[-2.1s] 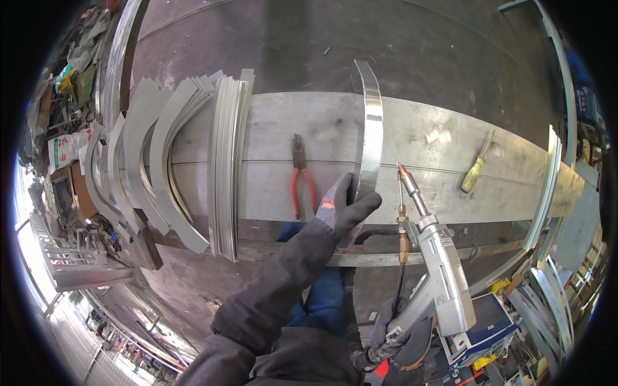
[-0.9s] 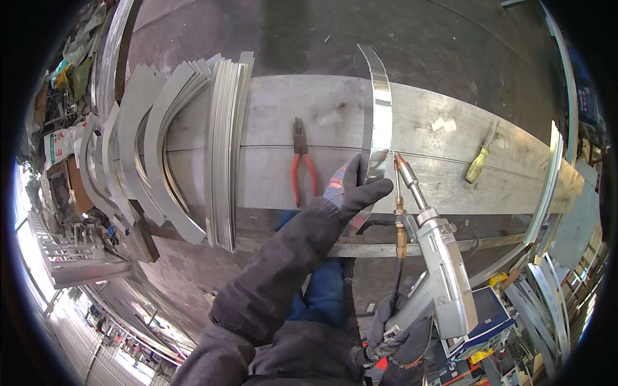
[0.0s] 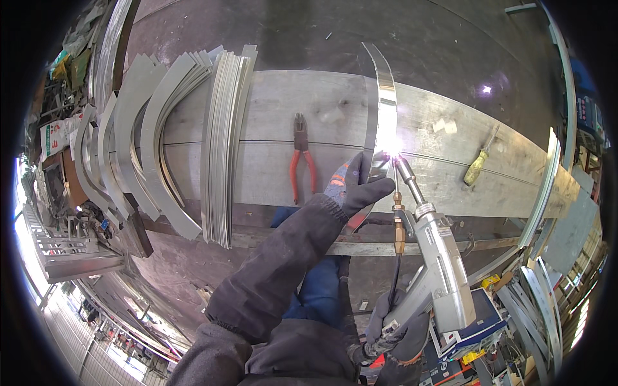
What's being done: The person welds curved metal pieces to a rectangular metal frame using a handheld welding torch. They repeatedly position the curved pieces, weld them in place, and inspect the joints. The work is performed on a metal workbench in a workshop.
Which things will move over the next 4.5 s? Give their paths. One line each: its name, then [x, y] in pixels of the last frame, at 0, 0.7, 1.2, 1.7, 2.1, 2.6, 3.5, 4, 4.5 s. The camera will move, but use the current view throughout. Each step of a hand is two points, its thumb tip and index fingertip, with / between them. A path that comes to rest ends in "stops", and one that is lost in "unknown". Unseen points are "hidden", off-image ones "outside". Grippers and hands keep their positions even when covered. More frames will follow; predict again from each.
curved steel box tube: [384, 133] [384, 133] [366, 148] [268, 334] [239, 351] outside outside outside outside
handheld laser welding torch: [439, 251] [438, 266] [465, 192] [435, 135] [441, 146] stops
left hand: [390, 181]/[381, 165] [391, 182]/[381, 165] [371, 206]/[371, 189] outside/[345, 326] outside/[302, 371] outside outside outside outside
right hand: [431, 317]/[384, 310] [427, 320]/[390, 309] [434, 239]/[423, 228] [422, 166]/[414, 170] outside/[362, 370] outside/[339, 384] outside outside outside

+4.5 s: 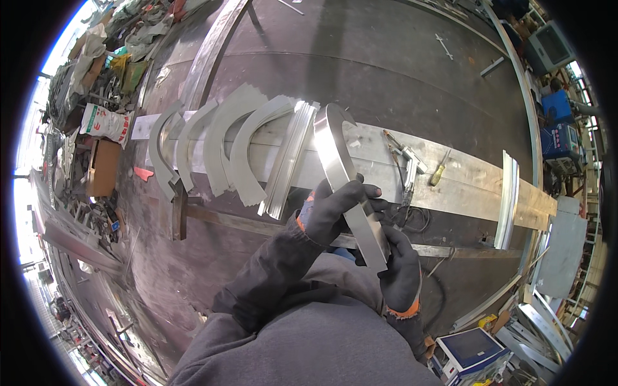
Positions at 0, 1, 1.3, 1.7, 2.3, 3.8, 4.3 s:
curved steel box tube: [344, 181] [362, 164] [370, 141] [375, 139] stops
handheld laser welding torch: [412, 161] [412, 161] [412, 161] [414, 164] [426, 163] [396, 144] [400, 151]
left hand: [356, 188]/[368, 183] [373, 213]/[371, 209] [371, 181]/[366, 173] [371, 170]/[363, 159] stops
right hand: [398, 247]/[387, 228] [391, 218]/[389, 212] [408, 193]/[418, 192] [402, 197]/[406, 194] [431, 216]/[418, 204] [407, 189]/[385, 207] [410, 196]/[386, 216]

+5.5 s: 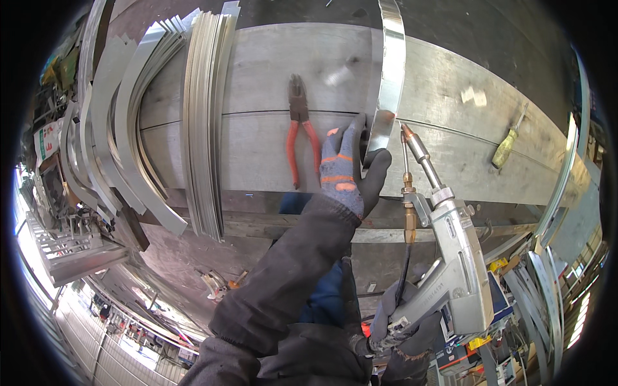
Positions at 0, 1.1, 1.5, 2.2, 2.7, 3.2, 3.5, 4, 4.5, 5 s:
curved steel box tube: [391, 77] [391, 72] [392, 71] [390, 80] [404, 90] [392, 99] [390, 78] outside hidden outside
handheld laser welding torch: [457, 246] [452, 240] [445, 242] [456, 267] [448, 259] [456, 262] [456, 253] [484, 135] [479, 141] [479, 141]
red-handled pliers: [300, 124] [300, 124] [300, 124] [300, 124] [300, 124] [300, 124] [300, 124] [300, 124] [300, 124] [320, 154]
left hand: [380, 157]/[362, 121] [382, 159]/[362, 121] [382, 158]/[362, 120] [372, 157]/[369, 120] [387, 94]/[429, 68] [374, 96]/[406, 100] [375, 96]/[395, 100] unknown
right hand: [434, 320]/[390, 301] [433, 306]/[397, 281] [424, 301]/[392, 286] [430, 324]/[393, 309] [406, 315]/[389, 304] [415, 314]/[399, 301] [407, 310]/[404, 287] [463, 163]/[432, 156] [331, 152]/[334, 129] [317, 134]/[313, 148]

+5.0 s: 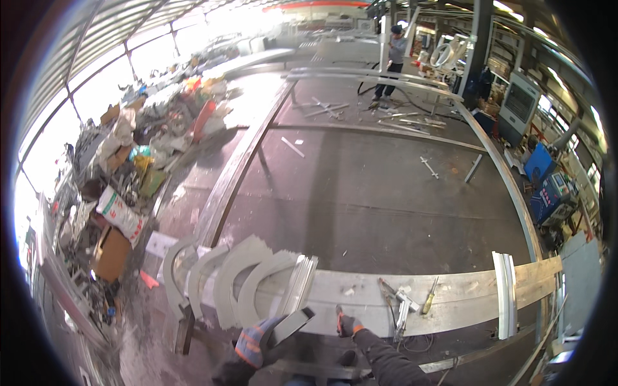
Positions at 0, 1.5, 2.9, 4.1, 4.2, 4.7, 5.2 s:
curved steel box tube: [288, 328] [289, 380] outside [326, 320] [325, 323] [331, 320] [333, 326]
red-handled pliers: [340, 318] outside outside [415, 338] [428, 331] [433, 313] [433, 313]
left hand: [291, 344]/[287, 318] [257, 377]/[290, 360] outside/[302, 372] [327, 333]/[327, 308] [330, 336]/[327, 311] [336, 326]/[326, 308] [339, 331]/[323, 317]
right hand: [337, 317]/[334, 325] outside outside [407, 350]/[402, 355] [424, 338]/[421, 342] [400, 331]/[410, 328] [402, 333]/[414, 330]

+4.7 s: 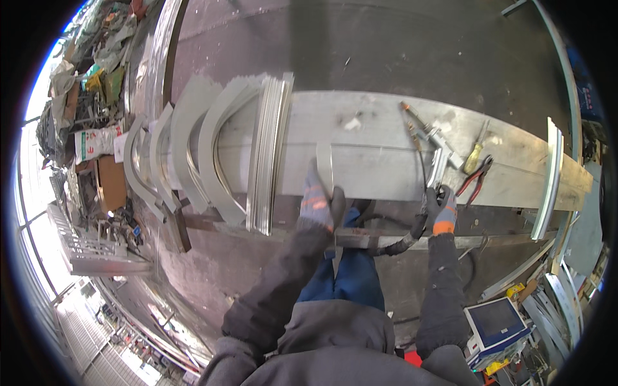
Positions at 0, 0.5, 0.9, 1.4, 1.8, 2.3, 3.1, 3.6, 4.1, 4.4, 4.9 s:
curved steel box tube: [326, 179] [334, 180] [337, 187] [344, 186] [348, 187] [348, 188] [353, 191] [349, 186] [295, 212] [246, 272] [342, 273]
handheld laser welding torch: [442, 151] [446, 149] [432, 154] [401, 186] [344, 204] [339, 203] [343, 205] [395, 189] [429, 124] [429, 129] [428, 140]
left hand: [335, 189]/[316, 160] [344, 188]/[318, 166] [345, 202]/[328, 174] [352, 203]/[334, 179] [357, 204]/[337, 182] [356, 206]/[336, 180] [359, 207]/[341, 182] [359, 205]/[337, 180] [302, 224]/[293, 213] [181, 231]/[191, 212] [303, 233]/[317, 227]
right hand: [430, 191]/[443, 187] [432, 190]/[447, 188] [428, 198]/[429, 191] [402, 252]/[413, 232] [387, 263]/[369, 256] [384, 256]/[359, 267] [383, 258]/[358, 265] [418, 245]/[397, 238] [429, 152]/[417, 145] [427, 162]/[427, 165] [310, 329]/[308, 298]

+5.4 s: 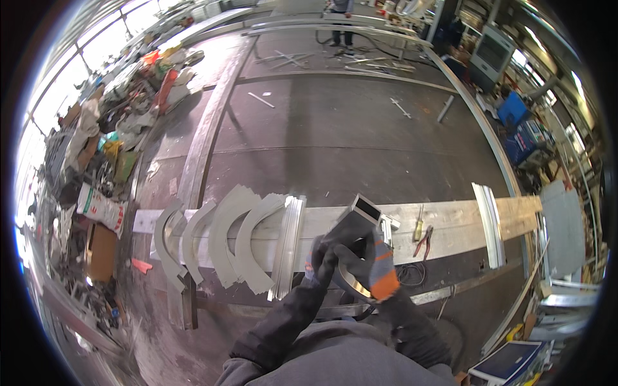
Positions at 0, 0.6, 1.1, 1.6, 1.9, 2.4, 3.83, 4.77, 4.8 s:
curved steel box tube: [350, 232] [341, 269] [336, 240] [329, 235] [331, 238] [320, 249] [351, 260] [340, 252] [340, 252]
left hand: [334, 252]/[337, 241] [314, 217]/[343, 227] [324, 210]/[315, 189] [315, 204]/[299, 178] [316, 202]/[298, 177] [287, 209]/[275, 191] [323, 249]/[307, 212] [332, 284]/[324, 267] [334, 280]/[324, 264]
right hand: [338, 256]/[347, 227] [359, 300]/[352, 279] [373, 293]/[356, 266] [372, 292]/[353, 257] [373, 289]/[352, 258] [396, 302]/[369, 281] [398, 295]/[387, 276] [380, 241]/[376, 220] [382, 235]/[382, 214]

